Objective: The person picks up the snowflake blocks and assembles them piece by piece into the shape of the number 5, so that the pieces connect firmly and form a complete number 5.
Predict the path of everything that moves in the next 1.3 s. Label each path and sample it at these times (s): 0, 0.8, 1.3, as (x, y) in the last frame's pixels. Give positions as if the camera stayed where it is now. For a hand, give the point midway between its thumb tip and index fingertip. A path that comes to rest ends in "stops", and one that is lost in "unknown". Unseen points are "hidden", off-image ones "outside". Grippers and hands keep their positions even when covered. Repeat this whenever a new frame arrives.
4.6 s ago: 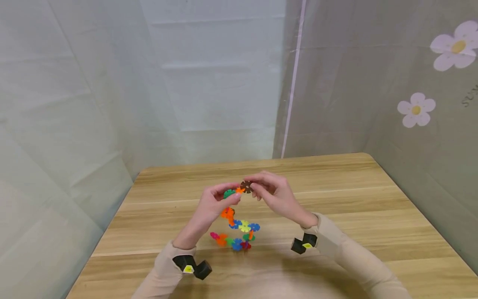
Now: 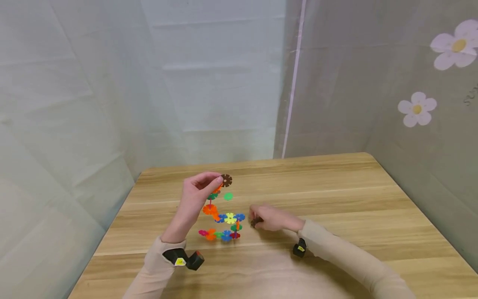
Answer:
brown snowflake block: (254, 223) (249, 211) (250, 200)
right hand: (245, 224) (241, 212) (243, 203)

